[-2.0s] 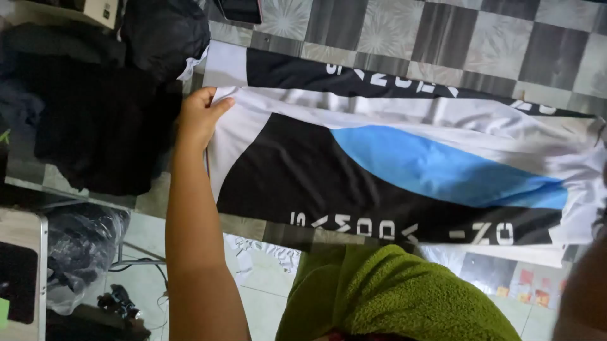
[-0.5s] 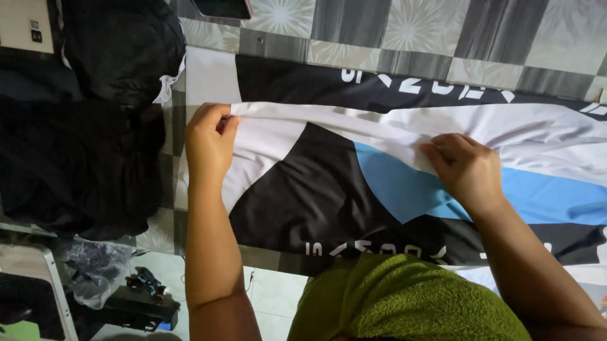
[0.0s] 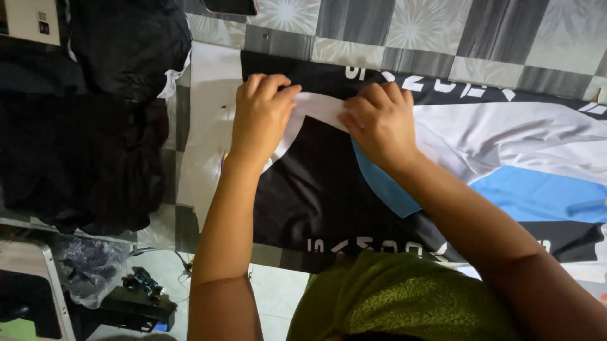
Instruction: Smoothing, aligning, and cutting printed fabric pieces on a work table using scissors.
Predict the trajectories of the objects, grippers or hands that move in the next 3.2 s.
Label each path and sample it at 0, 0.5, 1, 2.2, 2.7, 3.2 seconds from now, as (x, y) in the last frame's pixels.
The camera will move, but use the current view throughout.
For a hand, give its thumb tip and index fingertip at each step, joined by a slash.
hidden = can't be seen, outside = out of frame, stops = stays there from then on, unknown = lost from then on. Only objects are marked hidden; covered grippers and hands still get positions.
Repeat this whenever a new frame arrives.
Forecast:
black, blue and white printed fabric piece: (389, 180) (400, 194) (399, 191) (383, 229) (323, 229) outside
left hand: (292, 102)/(296, 92) (287, 125)/(300, 120) (297, 107)/(292, 99) (190, 263)/(193, 245) unknown
right hand: (342, 111)/(350, 105) (335, 131)/(339, 118) (329, 114)/(340, 107) (551, 183)/(541, 159) (556, 290)/(547, 233) unknown

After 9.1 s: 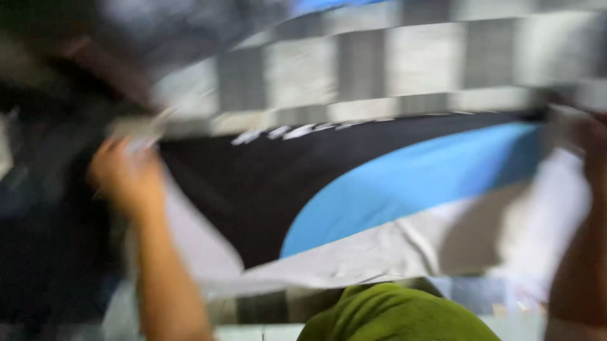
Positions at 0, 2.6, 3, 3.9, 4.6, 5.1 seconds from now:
black, blue and white printed fabric piece: (351, 199) (372, 201) (364, 207) (383, 215) (362, 232) (347, 239)
left hand: (142, 149)/(126, 139) (146, 155)/(145, 154) (143, 155)/(141, 149) (210, 193)/(191, 168) (231, 313)/(229, 308) (222, 308)/(218, 306)

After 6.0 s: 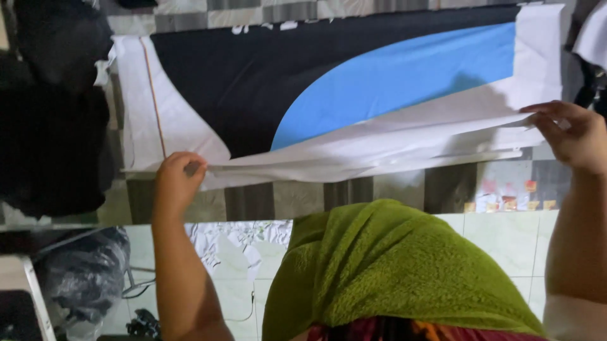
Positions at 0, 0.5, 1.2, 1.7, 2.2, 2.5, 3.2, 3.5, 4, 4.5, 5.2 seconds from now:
black, blue and white printed fabric piece: (337, 99) (348, 95) (353, 102) (337, 96) (319, 107) (314, 113) (312, 103) (318, 101) (329, 89) (328, 84) (332, 81)
left hand: (202, 167)/(203, 163) (185, 114)/(191, 106) (177, 132)/(185, 117) (174, 144)/(179, 132) (177, 170)/(189, 164) (178, 172)/(187, 171) (177, 171)/(180, 156) (196, 147)/(165, 128) (148, 54)/(145, 36) (122, 35)/(120, 31) (120, 34)/(121, 26)
right hand: (533, 114)/(526, 109) (518, 24)/(520, 24) (552, 45)/(542, 41) unknown

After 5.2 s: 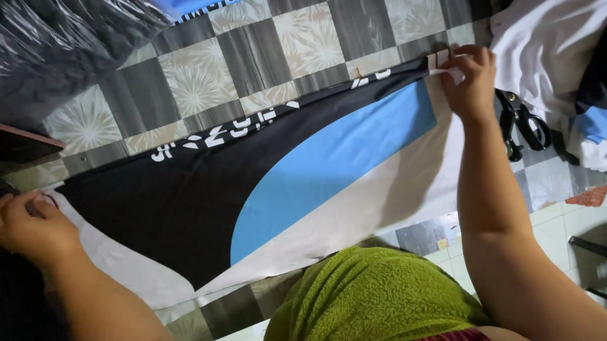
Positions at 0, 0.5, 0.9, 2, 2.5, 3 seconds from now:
black, blue and white printed fabric piece: (285, 185) (286, 189) (288, 187) (301, 181) (324, 172) (368, 165)
left hand: (36, 203)/(36, 193) (27, 206)/(25, 194) (35, 208)/(33, 198) (242, 137)/(206, 103) unknown
right hand: (447, 71)/(443, 63) (459, 66)/(457, 48) (456, 65)/(461, 61) (466, 127)/(481, 131) (470, 172)/(481, 169) (497, 177)/(508, 175)

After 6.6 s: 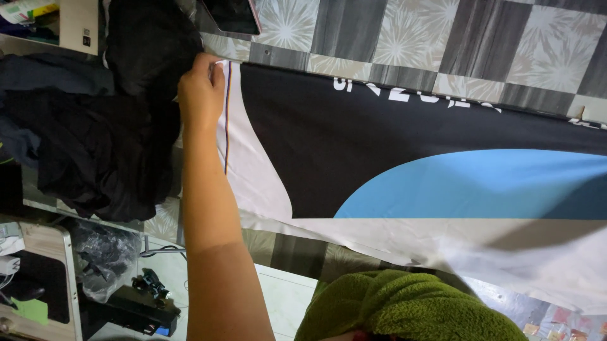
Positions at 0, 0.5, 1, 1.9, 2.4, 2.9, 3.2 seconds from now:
black, blue and white printed fabric piece: (417, 166) (422, 165) (417, 182) (424, 179) (448, 186) (416, 173) (419, 180)
left hand: (217, 67)/(217, 62) (219, 64)/(218, 61) (219, 73)/(217, 61) (205, 65)/(202, 68) (270, 88)/(262, 73) (273, 91)/(244, 56) (399, 181)/(398, 139)

